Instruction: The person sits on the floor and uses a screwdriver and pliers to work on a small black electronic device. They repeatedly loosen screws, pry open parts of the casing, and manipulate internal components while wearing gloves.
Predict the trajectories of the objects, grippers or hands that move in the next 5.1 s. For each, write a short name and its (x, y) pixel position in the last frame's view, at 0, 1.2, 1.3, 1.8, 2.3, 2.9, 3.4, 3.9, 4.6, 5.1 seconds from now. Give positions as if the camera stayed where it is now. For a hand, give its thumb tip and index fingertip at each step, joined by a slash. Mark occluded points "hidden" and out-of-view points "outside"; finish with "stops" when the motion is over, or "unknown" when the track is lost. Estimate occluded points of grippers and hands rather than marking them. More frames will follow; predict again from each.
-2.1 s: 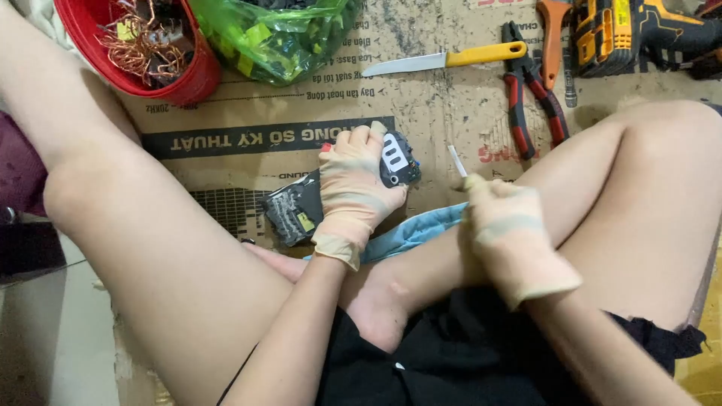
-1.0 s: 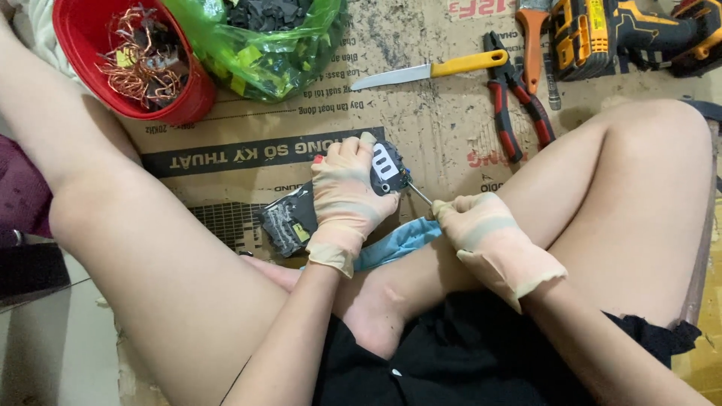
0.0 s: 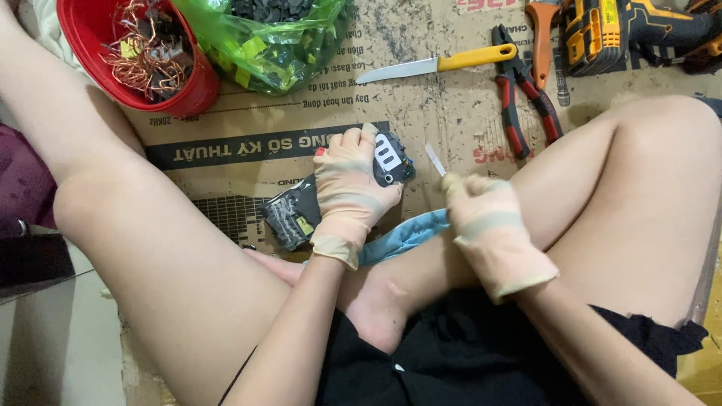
black electronic device with white label: (337, 191) (336, 188) (336, 187) (335, 186) (338, 186) (337, 184) (338, 181) (338, 180) (340, 176) (347, 175)
wooden-handled screwdriver: (455, 186) (456, 170) (458, 159) (460, 172) (450, 194) (458, 153) (485, 126) (509, 116) (486, 108) (479, 166)
left hand: (398, 191)/(374, 133) (398, 188)/(372, 126) (397, 187)/(371, 124) (397, 188)/(372, 126) (402, 185)/(375, 121) (403, 184)/(375, 124) (407, 170)/(372, 111) (405, 169)/(373, 114) (402, 176)/(375, 112) (410, 173)/(382, 108)
right hand: (449, 176)/(446, 189) (452, 164)/(463, 180) (462, 145)/(473, 163) (442, 171)/(453, 177) (439, 220)/(444, 204) (484, 156)/(449, 143) (506, 120)/(492, 110) (531, 105)/(507, 96) (425, 149)/(433, 136) (481, 89)/(494, 91)

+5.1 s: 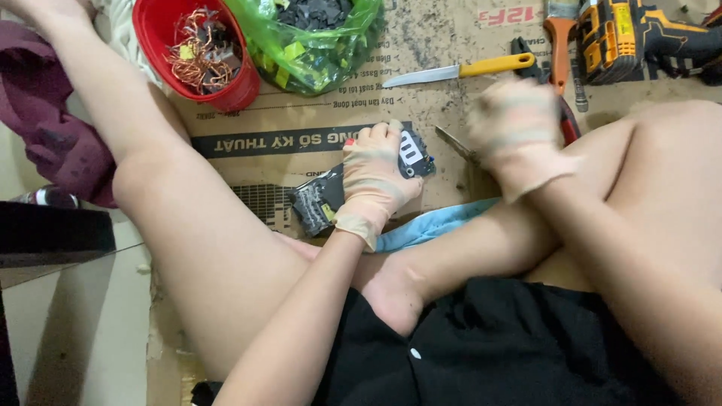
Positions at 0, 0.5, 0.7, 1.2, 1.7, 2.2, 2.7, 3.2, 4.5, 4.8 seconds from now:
red and black pliers: (539, 88) (548, 98) (553, 88) (585, 57) (505, 137) (505, 162) (481, 174) (459, 183) (394, 210) (439, 204)
tiny blue component: hidden hidden hidden hidden hidden hidden hidden (433, 129) (406, 112) (439, 93)
left hand: (419, 183)/(396, 126) (417, 179)/(397, 126) (420, 179)/(395, 121) (424, 177)/(393, 117) (431, 173)/(403, 121) (431, 166)/(405, 119) (432, 168)/(407, 120) (424, 154)/(396, 110) (427, 164)/(404, 118) (427, 159)/(410, 106)
right hand: (485, 112)/(496, 115) (520, 97)/(563, 118) (544, 78)/(546, 105) (577, 54)/(577, 50) (537, 165)/(536, 157) (560, 178)/(566, 159) (511, 169)/(553, 155) (506, 194)/(519, 202) (464, 207)/(496, 224) (508, 200)/(534, 229)

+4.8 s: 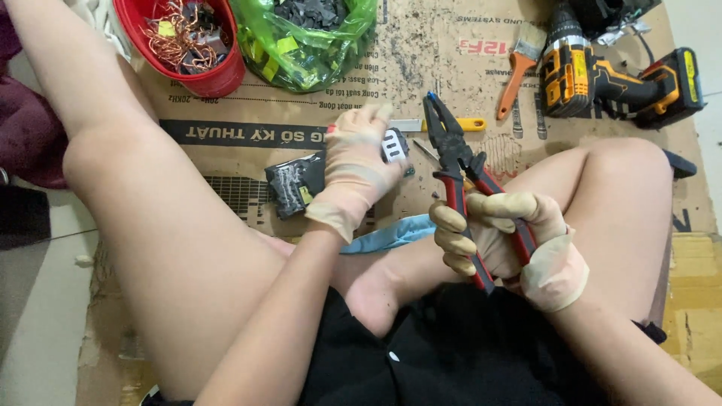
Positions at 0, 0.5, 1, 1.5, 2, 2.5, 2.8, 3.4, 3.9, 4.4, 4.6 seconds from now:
red and black pliers: (466, 182) (445, 196) (450, 200) (445, 205) (466, 179) (484, 164) (477, 164) (474, 162) (480, 167) (490, 168) (492, 164)
tiny blue component: (431, 96) (401, 120) (398, 124) hidden hidden hidden hidden hidden hidden hidden hidden
left hand: (403, 163)/(389, 111) (380, 120)/(384, 119) (388, 124)/(392, 113) (375, 123)/(381, 123) (329, 133)/(338, 133) (369, 244)/(372, 240) (370, 245)/(355, 212) (403, 227)/(405, 227) (409, 218)/(403, 221) (236, 82)/(228, 72) (178, 63)/(144, 24)
right hand: (489, 199)/(511, 226) (454, 211)/(421, 215) (464, 221)/(483, 237) (453, 227)/(465, 239) (465, 180)/(461, 189) (486, 162)/(497, 182) (481, 161)/(491, 184) (477, 163)/(478, 176) (476, 169)/(478, 178) (479, 170)/(490, 183) (482, 164)/(488, 173)

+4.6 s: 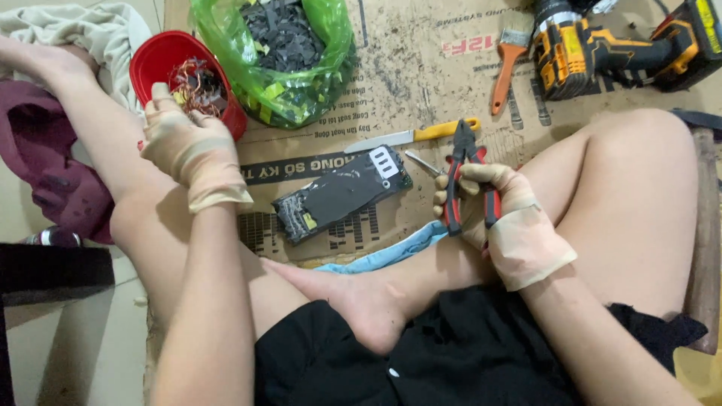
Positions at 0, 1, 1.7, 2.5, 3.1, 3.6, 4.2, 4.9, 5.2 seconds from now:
black electronic device with white label: (342, 194) (332, 189) (323, 207) (315, 213) (316, 224) (318, 220) stops
wooden-handled screwdriver: (441, 177) (440, 170) (425, 211) (420, 188) (413, 197) (400, 225) (428, 199) (414, 201) (414, 203)
red and black pliers: (469, 171) (477, 112) stops
left hand: (196, 112)/(165, 86) (382, 196)/(360, 147) (369, 221)/(351, 166) (370, 217)/(352, 172) (374, 221)/(356, 182) (378, 217)/(355, 176) (370, 217)/(351, 173) (376, 210)/(351, 175) (374, 210)/(352, 178)
right hand: (471, 168)/(477, 177) (442, 176)/(458, 171) (425, 205)/(428, 220) (422, 183)/(433, 196) (414, 195)/(432, 207) (395, 235)/(405, 233) (422, 194)/(427, 204) (409, 200)/(417, 213) (414, 201)/(413, 213)

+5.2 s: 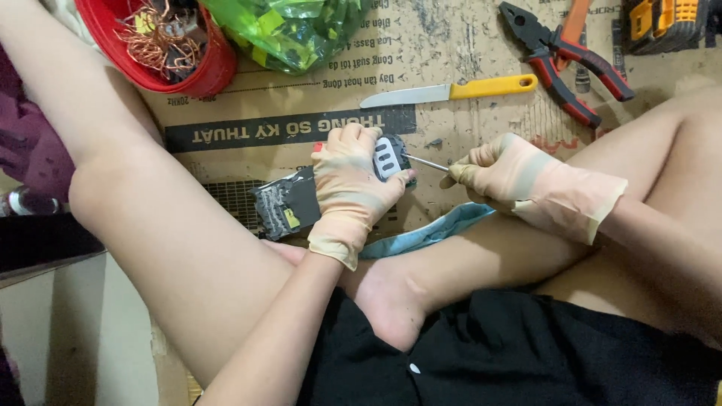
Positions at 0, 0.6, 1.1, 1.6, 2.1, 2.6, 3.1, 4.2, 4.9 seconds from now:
wooden-handled screwdriver: (457, 173) (453, 175) (437, 180) (441, 181) (435, 174) (433, 172) (461, 156) (438, 184) (436, 200)
left hand: (406, 179)/(380, 137) (401, 184)/(379, 136) (400, 182)/(380, 137) (401, 152)/(396, 125) (403, 129)/(393, 131) (308, 14)/(300, 41) (361, 105)/(343, 54) (394, 195)/(367, 141) (395, 199)/(373, 139)
right hand: (459, 172)/(455, 187) (462, 194)/(460, 196) (423, 180)/(434, 186) (434, 174)/(440, 188) (428, 178)/(430, 192) (427, 168)/(432, 189) (451, 161)/(448, 162) (441, 185)/(443, 207) (429, 195)/(441, 215)

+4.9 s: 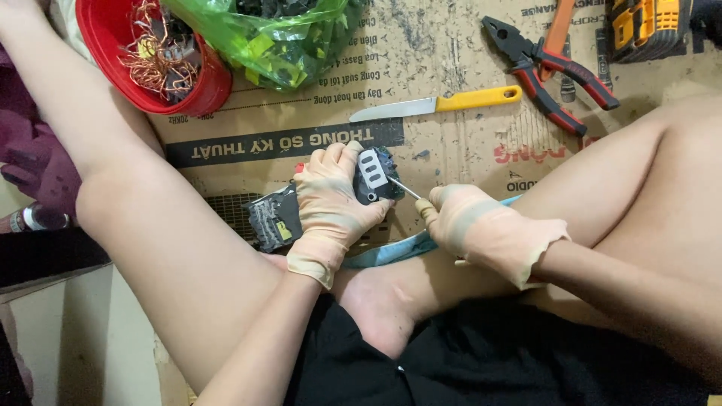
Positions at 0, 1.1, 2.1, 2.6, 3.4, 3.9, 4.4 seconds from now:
black electronic device with white label: (324, 201) (327, 201) (325, 197) (326, 198) (328, 196) (318, 180) (321, 190)
wooden-handled screwdriver: (429, 206) (431, 194) (428, 197) (418, 201) (427, 195) (426, 155) (422, 163)
left hand: (385, 206)/(361, 147) (385, 205)/(361, 150) (385, 201)/(360, 148) (387, 198)/(357, 146) (389, 195)/(358, 144) (376, 147)/(375, 124) (381, 130)/(373, 133)
right hand: (421, 201)/(435, 221) (459, 239)/(432, 222) (420, 184)/(431, 206) (402, 198)/(424, 199) (410, 200)/(436, 211) (406, 159)/(421, 162) (408, 162)/(423, 176)

